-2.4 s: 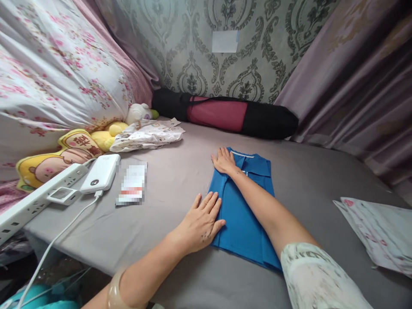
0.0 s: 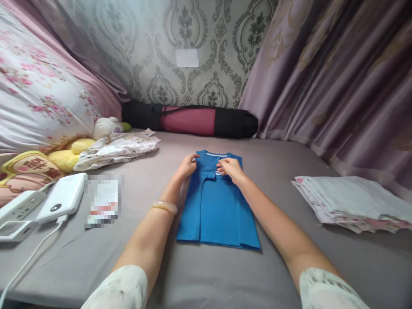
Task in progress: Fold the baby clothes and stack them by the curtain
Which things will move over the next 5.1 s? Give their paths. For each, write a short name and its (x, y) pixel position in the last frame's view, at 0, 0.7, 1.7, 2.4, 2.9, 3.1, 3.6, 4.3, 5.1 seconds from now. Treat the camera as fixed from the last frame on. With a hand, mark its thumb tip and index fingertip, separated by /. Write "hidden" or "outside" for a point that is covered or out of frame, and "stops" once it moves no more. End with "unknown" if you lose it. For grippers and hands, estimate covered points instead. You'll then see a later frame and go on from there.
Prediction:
left hand: (196, 162)/(200, 157) (201, 162)/(204, 157) (194, 158)/(201, 154) (201, 160)/(204, 158) (213, 161)/(207, 155) (214, 164)/(207, 156) (215, 167)/(208, 159) (212, 174)/(205, 163) (194, 238)/(197, 234)
right hand: (219, 162)/(216, 165) (213, 162)/(214, 166) (210, 170)/(203, 171) (200, 172)/(203, 163) (223, 160)/(232, 156) (221, 163)/(230, 159) (226, 165)/(232, 159) (226, 177)/(229, 167) (239, 245)/(233, 229)

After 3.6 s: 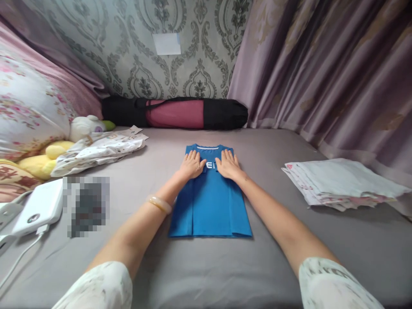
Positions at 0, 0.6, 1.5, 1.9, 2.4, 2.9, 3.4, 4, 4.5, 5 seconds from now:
blue baby shirt: (210, 186) (210, 185) (210, 189) (210, 188) (211, 184) (210, 175) stops
left hand: (206, 161)/(199, 153) (203, 168)/(196, 157) (187, 233)/(189, 229) (173, 227)/(191, 213) (183, 203)/(183, 207) (188, 187)/(185, 192) (186, 185)/(182, 184) (196, 198)/(200, 187) (202, 208)/(207, 193) (122, 202)/(113, 194)
right hand: (216, 158)/(223, 151) (217, 170)/(220, 159) (231, 235)/(225, 220) (250, 235)/(228, 215) (243, 227)/(229, 206) (239, 190)/(232, 187) (239, 192)/(238, 185) (230, 198)/(224, 186) (218, 214)/(210, 198) (218, 212)/(210, 198)

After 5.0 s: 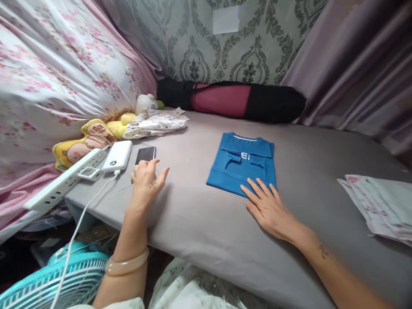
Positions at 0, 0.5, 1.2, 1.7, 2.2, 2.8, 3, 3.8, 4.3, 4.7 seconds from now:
left hand: (167, 168)/(161, 161) (157, 171)/(145, 167) (217, 186)/(223, 178) (224, 189)/(227, 185) (228, 180)/(228, 178) (205, 180)/(228, 175) (207, 183)/(227, 180) (227, 153)/(222, 157) (225, 143)/(225, 146) (226, 142)/(224, 144)

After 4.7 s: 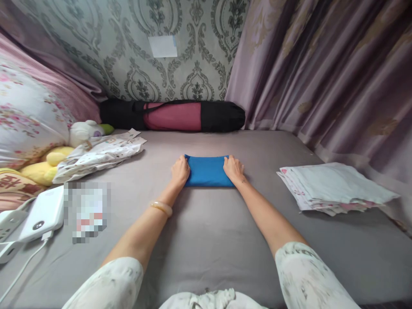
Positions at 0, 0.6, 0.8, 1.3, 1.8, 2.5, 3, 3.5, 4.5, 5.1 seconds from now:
left hand: (186, 160)/(185, 161) (186, 159)/(183, 161) (184, 158)/(182, 161) (202, 165)/(198, 158) (203, 168)/(200, 160) (202, 168)/(195, 159) (197, 165)/(190, 158) (192, 165)/(185, 159) (177, 157)/(180, 154) (173, 156)/(177, 153)
right hand: (227, 158)/(229, 160) (226, 159)/(229, 162) (226, 158)/(229, 162) (204, 167)/(203, 158) (205, 169)/(204, 160) unknown

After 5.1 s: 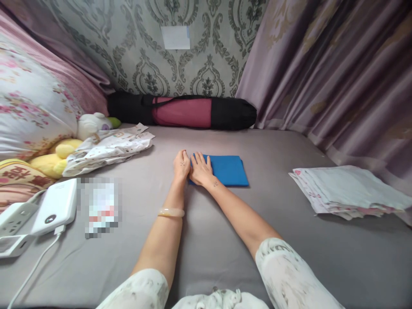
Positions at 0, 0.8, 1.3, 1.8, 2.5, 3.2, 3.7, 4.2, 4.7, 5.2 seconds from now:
blue baby shirt: (218, 171) (215, 170) (215, 170) (215, 171) (220, 170) (225, 139) (219, 161) (218, 165) stops
left hand: (184, 153)/(187, 150) (208, 163)/(206, 155) (206, 159)/(206, 158) (203, 160)/(203, 159) (214, 156)/(209, 154) (204, 134)/(206, 131) (195, 170)/(206, 170) (209, 156)/(209, 151) (215, 162)/(213, 154) (216, 163)/(207, 153)
right hand: (189, 166)/(192, 156) (222, 162)/(225, 154) (226, 159)/(225, 159) (234, 158)/(227, 158) (237, 158)/(234, 155) (249, 140)/(243, 134) (246, 170)/(233, 169) (224, 156)/(222, 148) (218, 164)/(215, 155) (224, 160)/(226, 151)

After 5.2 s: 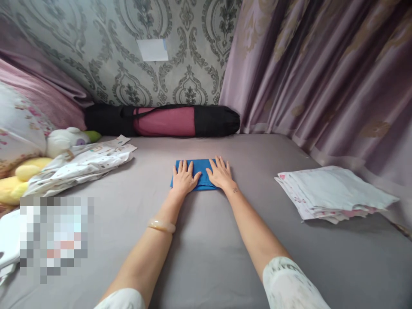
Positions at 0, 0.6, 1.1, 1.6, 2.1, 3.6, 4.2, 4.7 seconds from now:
left hand: (200, 172)/(191, 162) (192, 169)/(184, 162) (174, 158)/(180, 162) (167, 156)/(175, 159) (165, 156)/(173, 157) (193, 171)/(192, 163) (186, 168)/(183, 162) (181, 171)/(175, 176)
right hand: (208, 168)/(210, 159) (212, 166)/(217, 159) (192, 166)/(195, 158) (187, 166)/(192, 157) (182, 167)/(186, 159) (200, 169)/(201, 162) (216, 161)/(217, 158) (223, 167)/(227, 169)

